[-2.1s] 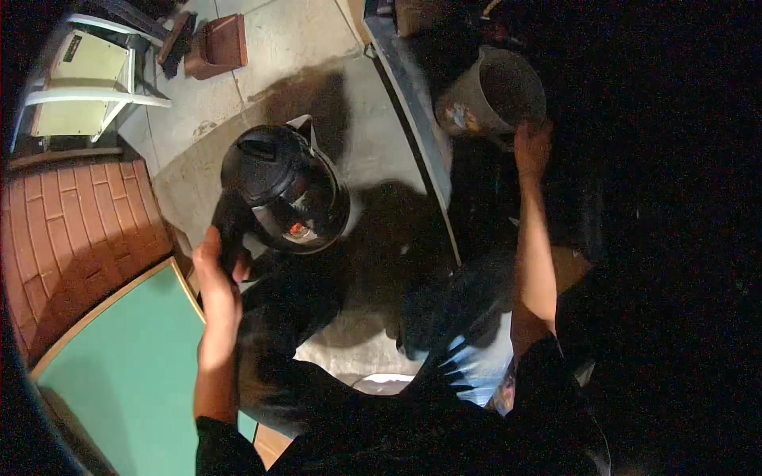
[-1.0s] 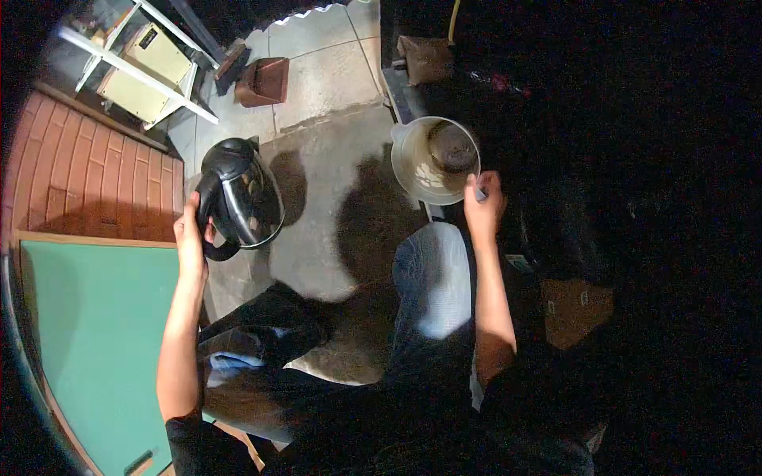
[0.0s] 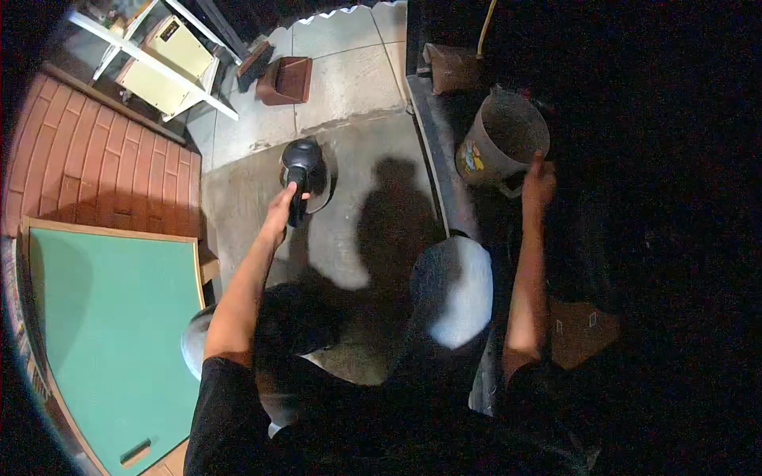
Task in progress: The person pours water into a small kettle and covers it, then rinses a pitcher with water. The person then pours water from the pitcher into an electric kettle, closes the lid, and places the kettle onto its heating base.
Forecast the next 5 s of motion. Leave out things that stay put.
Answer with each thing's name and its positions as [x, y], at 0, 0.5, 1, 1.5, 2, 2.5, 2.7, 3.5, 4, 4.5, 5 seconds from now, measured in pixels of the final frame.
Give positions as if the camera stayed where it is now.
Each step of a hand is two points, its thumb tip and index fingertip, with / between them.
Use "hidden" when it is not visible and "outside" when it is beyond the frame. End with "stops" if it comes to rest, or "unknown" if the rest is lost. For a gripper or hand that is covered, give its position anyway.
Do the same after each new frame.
steel electric kettle with black lid and handle: [306, 176] [319, 178] [330, 177] [301, 157] [316, 170] [315, 176] [306, 175] stops
translucent plastic pitcher: [501, 140] [508, 138] [508, 138] [519, 140] [511, 138] [517, 136] [489, 144] [448, 181] [372, 147] [366, 167] [357, 160]
large blue water jug: [583, 244] [583, 244] [583, 244] [583, 244] [583, 244] [583, 244] [583, 244] [583, 244] [583, 244] [587, 233] [520, 189]
left hand: [293, 182]/[304, 189] [300, 173]/[297, 185] [314, 186]/[312, 185] [291, 166]/[291, 163] [300, 184]/[302, 180] [306, 201]/[304, 199] [299, 212]/[261, 193] [396, 225]/[417, 239] [318, 171]/[331, 202] [323, 190]/[324, 216] [324, 193]/[325, 204]
right hand: [536, 150]/[535, 161] [354, 154]/[361, 129] [352, 161]/[360, 141] [528, 172]/[553, 164] [535, 166]/[525, 173] [520, 187]/[506, 190] [484, 210]/[471, 208] [403, 298]/[422, 252] [679, 240]/[685, 235] [655, 195]/[654, 193] [476, 149]/[489, 137]

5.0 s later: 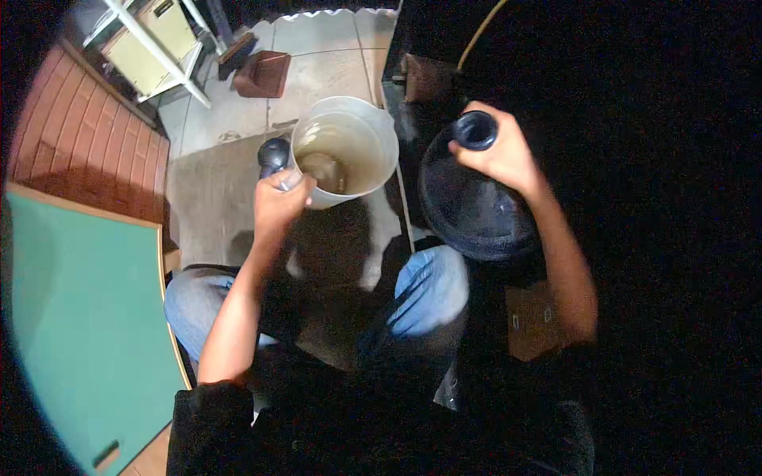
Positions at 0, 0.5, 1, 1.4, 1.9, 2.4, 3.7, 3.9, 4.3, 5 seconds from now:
translucent plastic pitcher: [342, 151] [296, 211] [286, 222] [287, 230] [286, 247] [286, 243] [291, 248] stops
large blue water jug: [482, 190] [417, 181] [402, 189] [409, 195] [417, 203] stops
left hand: [306, 179]/[306, 190] [270, 228]/[265, 240] [274, 234]/[265, 239] [271, 242]/[262, 243] [270, 251]/[252, 244] [268, 251]/[256, 248] [274, 252]/[256, 244] [275, 254]/[258, 246] [275, 252]/[257, 243] [273, 253]/[259, 253]
right hand: [453, 149]/[464, 139] [341, 203]/[337, 185] [310, 233]/[305, 213] [306, 247]/[309, 226] [301, 268]/[298, 247] [306, 260]/[305, 239] [302, 265]/[302, 245] [303, 269]/[299, 248] [307, 270]/[304, 250] [306, 267]/[305, 247]

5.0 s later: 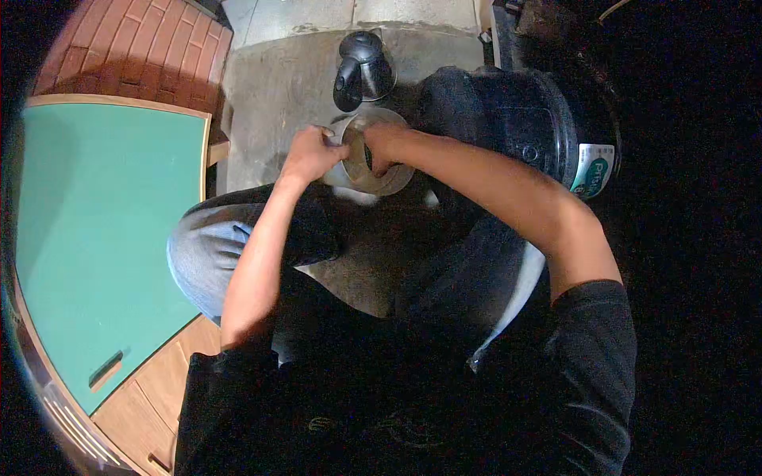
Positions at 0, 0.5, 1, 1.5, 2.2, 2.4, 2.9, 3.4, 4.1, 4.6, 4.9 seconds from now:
translucent plastic pitcher: [369, 151] [370, 152] [374, 146] [376, 142] [371, 148] [372, 148] [372, 146] [375, 142] [383, 102] [407, 96] [399, 93]
large blue water jug: [518, 134] [518, 135] [523, 136] [523, 136] [521, 137] [519, 137] [521, 138] [524, 137] [516, 117] [565, 105] [618, 139]
left hand: [346, 151]/[328, 149] [348, 148]/[329, 150] [350, 143]/[335, 141] [348, 141]/[332, 138] [353, 145]/[331, 138] [351, 144]/[334, 145] [350, 145]/[333, 138] [347, 138]/[336, 145] [348, 110]/[350, 122] [358, 102]/[359, 116] [348, 104]/[350, 113]
right hand: [380, 176]/[383, 152] [381, 176]/[381, 154] [384, 168]/[385, 143] [384, 164]/[389, 135] [379, 177]/[380, 157] [384, 180]/[384, 159] [379, 175]/[382, 151] [386, 164]/[394, 135] [413, 112]/[424, 97] [526, 38]/[526, 31] [660, 67]/[658, 67]

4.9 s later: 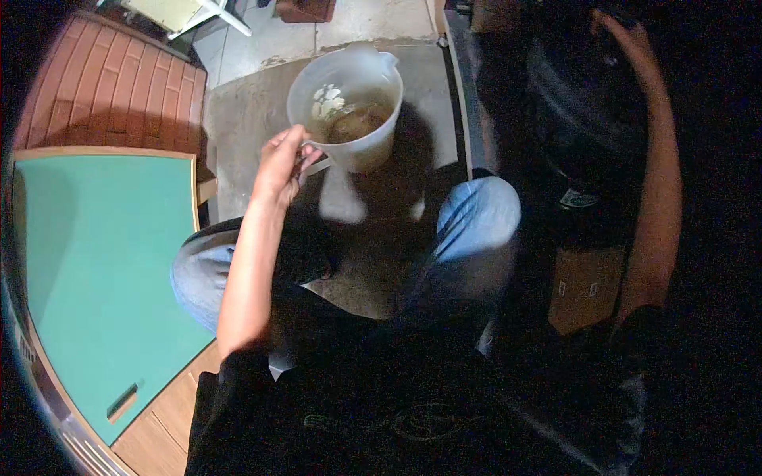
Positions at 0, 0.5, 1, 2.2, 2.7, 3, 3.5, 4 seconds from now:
steel electric kettle with black lid and handle: [322, 92] [322, 92] [322, 92] [322, 92] [299, 72] [303, 74] [307, 75] [288, 32]
translucent plastic pitcher: [348, 109] [350, 107] [349, 121] [380, 130] [384, 133] [383, 133] [388, 141] [377, 122]
large blue water jug: [583, 107] [609, 167] [598, 204] [579, 115] stops
left hand: [304, 128]/[308, 136] [298, 129]/[301, 137] [304, 131]/[308, 137] [370, 163]/[372, 176] [294, 84]/[269, 88] [294, 80]/[278, 90] [303, 92]/[301, 100] [270, 53]/[261, 67]
right hand: [598, 19]/[598, 20] [705, 155]/[704, 132] [707, 230]/[718, 229] [401, 137]/[428, 112] [411, 141]/[423, 119] [401, 114]/[423, 110] [405, 112]/[418, 109] [389, 63]/[406, 44]

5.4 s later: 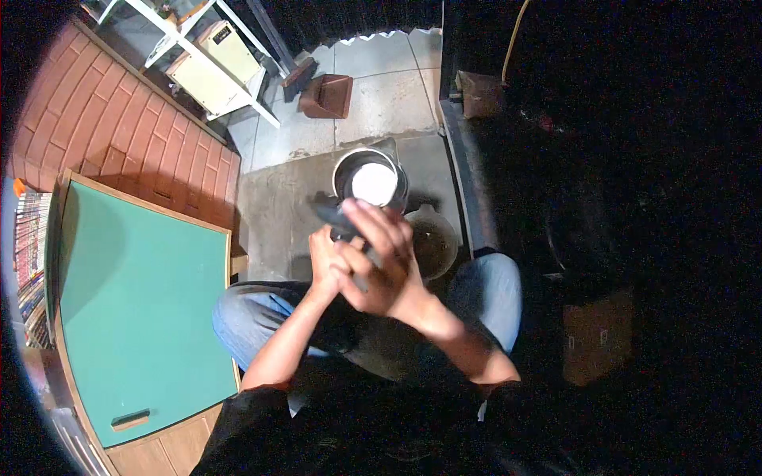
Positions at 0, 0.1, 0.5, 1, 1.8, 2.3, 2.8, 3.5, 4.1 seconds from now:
steel electric kettle with black lid and handle: [368, 190] [366, 188] [350, 167] [365, 161] [344, 159] [393, 189] [412, 211] [412, 216] [405, 215]
translucent plastic pitcher: [431, 244] [431, 244] [431, 244] [422, 244] [419, 218] [433, 218] [460, 242] [470, 232] [463, 227]
left hand: [358, 242]/[351, 238] [359, 243]/[351, 237] [351, 214]/[343, 209] [353, 215]/[346, 207] [342, 200]/[335, 188] [399, 227]/[394, 215] [416, 249]/[409, 237] [416, 256]/[412, 238] [412, 245]/[407, 235]
right hand: [338, 266]/[342, 245] [331, 301]/[329, 278] [442, 280]/[444, 281] [411, 277]/[418, 275] [457, 259]/[459, 257] [532, 240]/[544, 228] [521, 236]/[546, 220] [512, 209]/[543, 193] [507, 202]/[527, 194]

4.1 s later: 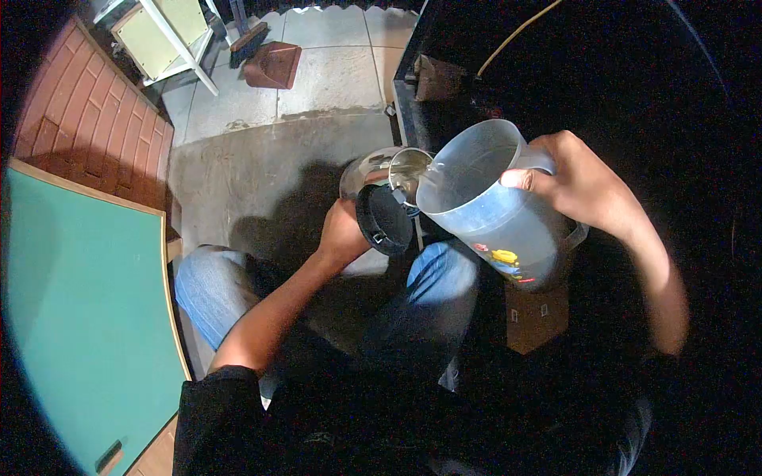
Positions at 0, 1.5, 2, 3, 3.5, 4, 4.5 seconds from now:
translucent plastic pitcher: [494, 202] [491, 191] [495, 182] [493, 186] [496, 184] [494, 173] [496, 168]
left hand: [387, 219]/[379, 209] [387, 222]/[383, 211] [392, 228]/[388, 211] [393, 233]/[391, 221] [394, 233]/[392, 218] [401, 246]/[394, 215] [396, 229]/[392, 213]
right hand: [514, 181]/[524, 174] [510, 168]/[525, 151] [511, 171]/[524, 157] [506, 172]/[520, 150] [504, 161]/[523, 135] [490, 156]/[508, 124] [514, 174]/[522, 124]

